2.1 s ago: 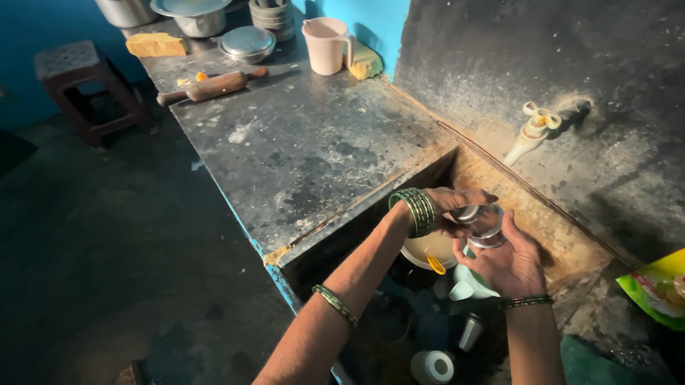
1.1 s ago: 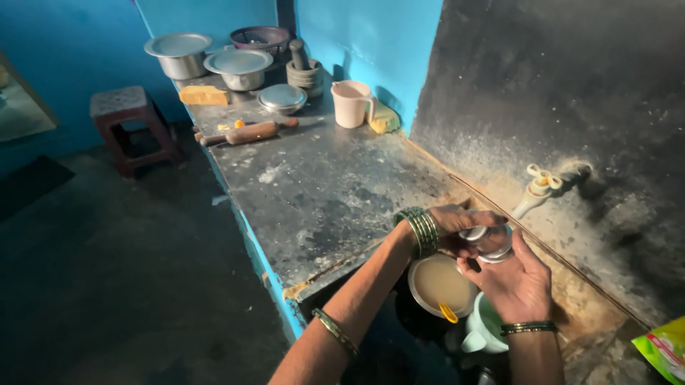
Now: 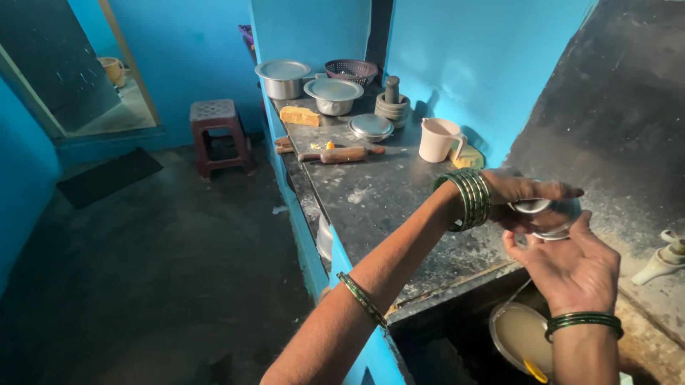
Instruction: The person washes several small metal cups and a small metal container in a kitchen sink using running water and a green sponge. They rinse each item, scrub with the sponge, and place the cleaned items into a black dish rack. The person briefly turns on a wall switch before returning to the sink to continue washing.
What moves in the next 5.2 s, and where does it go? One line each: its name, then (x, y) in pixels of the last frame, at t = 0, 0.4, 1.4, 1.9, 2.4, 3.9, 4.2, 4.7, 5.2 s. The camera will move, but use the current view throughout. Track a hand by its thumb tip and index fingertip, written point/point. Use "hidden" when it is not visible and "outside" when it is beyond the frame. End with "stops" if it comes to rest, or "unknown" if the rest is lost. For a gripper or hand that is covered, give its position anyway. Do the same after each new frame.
small steel container: (548, 216) (543, 211) (506, 218) (437, 212) (298, 205) outside outside outside outside
left hand: (561, 192)/(555, 204) (556, 185)/(550, 209) (519, 195)/(524, 193) (439, 199)/(443, 179) (289, 182)/(303, 183) outside outside outside outside
right hand: (584, 208)/(567, 195) (583, 203)/(561, 192) (536, 213)/(522, 200) (461, 208)/(448, 196) (313, 197)/(294, 192) outside outside outside outside

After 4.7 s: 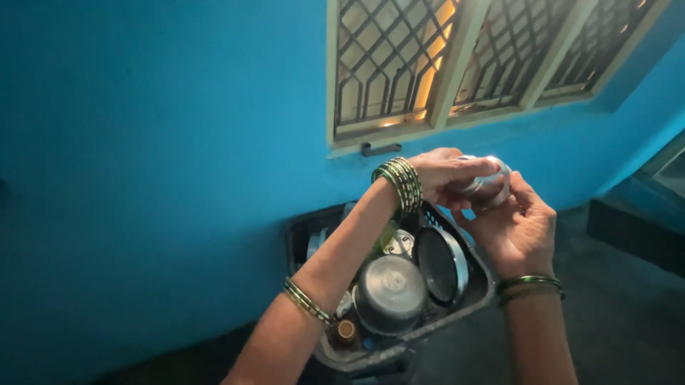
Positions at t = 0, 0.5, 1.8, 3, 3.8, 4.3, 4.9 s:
small steel container: (484, 182) (424, 172) (396, 252) (378, 350) (376, 371) hidden hidden
left hand: (493, 162)/(466, 184) (454, 178)/(447, 192) (407, 264)/(405, 266) (385, 361)/(369, 364) (385, 381)/(371, 380) outside/(367, 384) (379, 380)/(367, 374)
right hand: (516, 175)/(498, 167) (466, 184)/(449, 178) (410, 267)/(408, 258) (391, 353)/(382, 353) (385, 376)/(382, 383) (374, 382)/outside (385, 382)/outside

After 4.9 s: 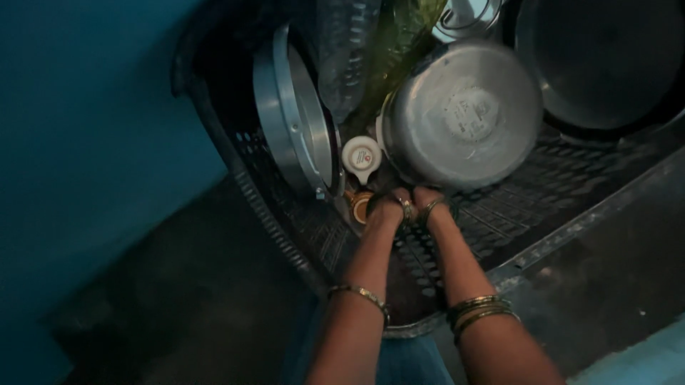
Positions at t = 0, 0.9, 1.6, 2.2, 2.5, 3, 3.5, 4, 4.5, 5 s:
left hand: (414, 215)/(395, 205) (410, 205)/(395, 197) outside unknown

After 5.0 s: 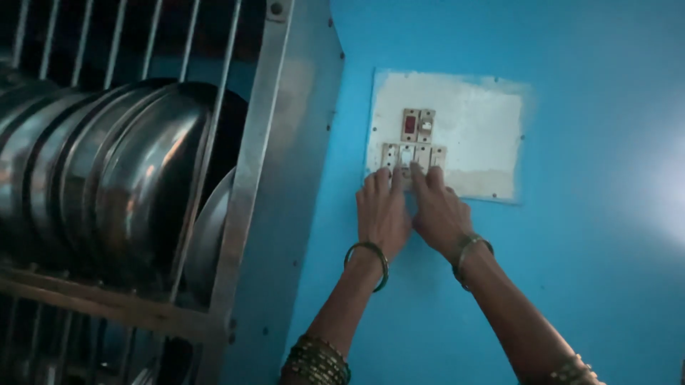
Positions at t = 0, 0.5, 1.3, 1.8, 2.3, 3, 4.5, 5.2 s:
left hand: (400, 211)/(399, 168) (394, 205)/(393, 164) (418, 217)/(416, 174) (450, 214)/(454, 180) (559, 265)/(562, 241) outside unknown
right hand: (419, 216)/(415, 166) (431, 206)/(420, 159) (448, 216)/(436, 166) (465, 231)/(461, 179) (561, 302)/(559, 249) outside unknown

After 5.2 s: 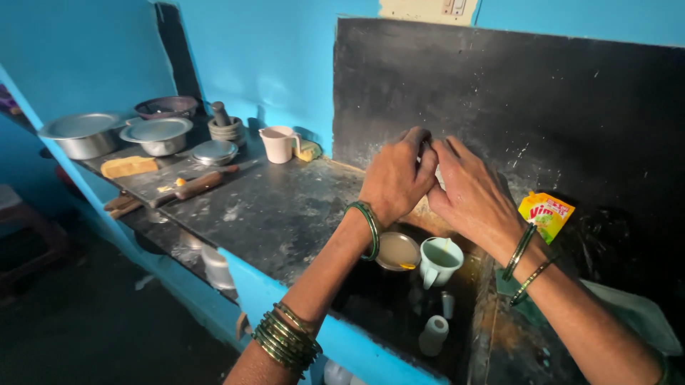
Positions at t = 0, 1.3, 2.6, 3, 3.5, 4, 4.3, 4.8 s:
steel tumbler: (447, 305) hidden hidden (456, 277) (406, 261) (408, 263) (412, 255) (474, 242)
small steel cup: hidden hidden hidden hidden (427, 262) (424, 251) (423, 243) (418, 244)
green scrub sponge: (507, 282) (507, 282) (507, 282) (507, 282) (507, 282) (507, 282) (507, 282) (506, 267)
left hand: (433, 148)/(425, 138) (463, 283)/(460, 285) (474, 301)/(472, 299) (465, 271)/(464, 262) (416, 262)/(403, 259) (419, 265)/(406, 259) (423, 256)/(416, 250) (478, 250)/(473, 236)
right hand: (436, 180)/(431, 150) (453, 293)/(464, 285) (480, 306)/(484, 288) (458, 264)/(463, 264) (424, 280)/(429, 283) (419, 286)/(426, 284) (426, 262)/(424, 262) (517, 280)/(523, 263)

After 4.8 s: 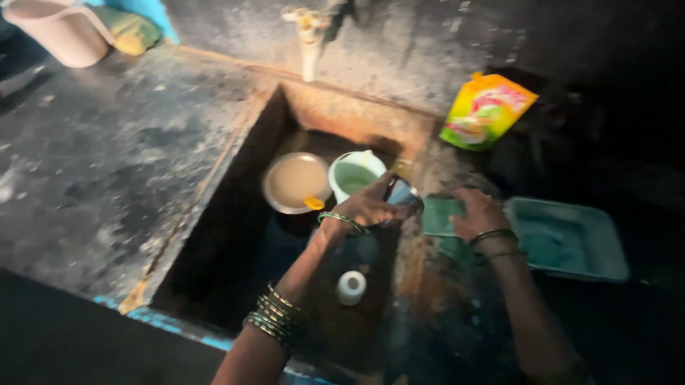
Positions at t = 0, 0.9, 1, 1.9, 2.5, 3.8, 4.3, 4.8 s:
steel tumbler: (401, 196) (441, 187) (462, 197) (469, 210) (373, 218) (350, 220) (351, 213) (346, 221)
small steel cup: (324, 240) (312, 261) (312, 261) (312, 261) (312, 261) (312, 261) (312, 261) hidden
green scrub sponge: (443, 216) (506, 212) (537, 214) (571, 222) (404, 228) (300, 247) (366, 184) hidden
left hand: (409, 215)/(399, 183) (451, 209)/(443, 164) (470, 219)/(457, 164) (477, 238)/(471, 183) (378, 197)/(385, 193) (361, 193)/(367, 200) (333, 193)/(348, 190) (341, 190)/(346, 209)
right hand: (452, 218)/(458, 193) (507, 216)/(513, 205) (529, 220)/(537, 202) (556, 223)/(572, 210) (430, 183)/(381, 194) (326, 241)/(330, 223) (370, 191)/(376, 182) (334, 236)/(338, 220)

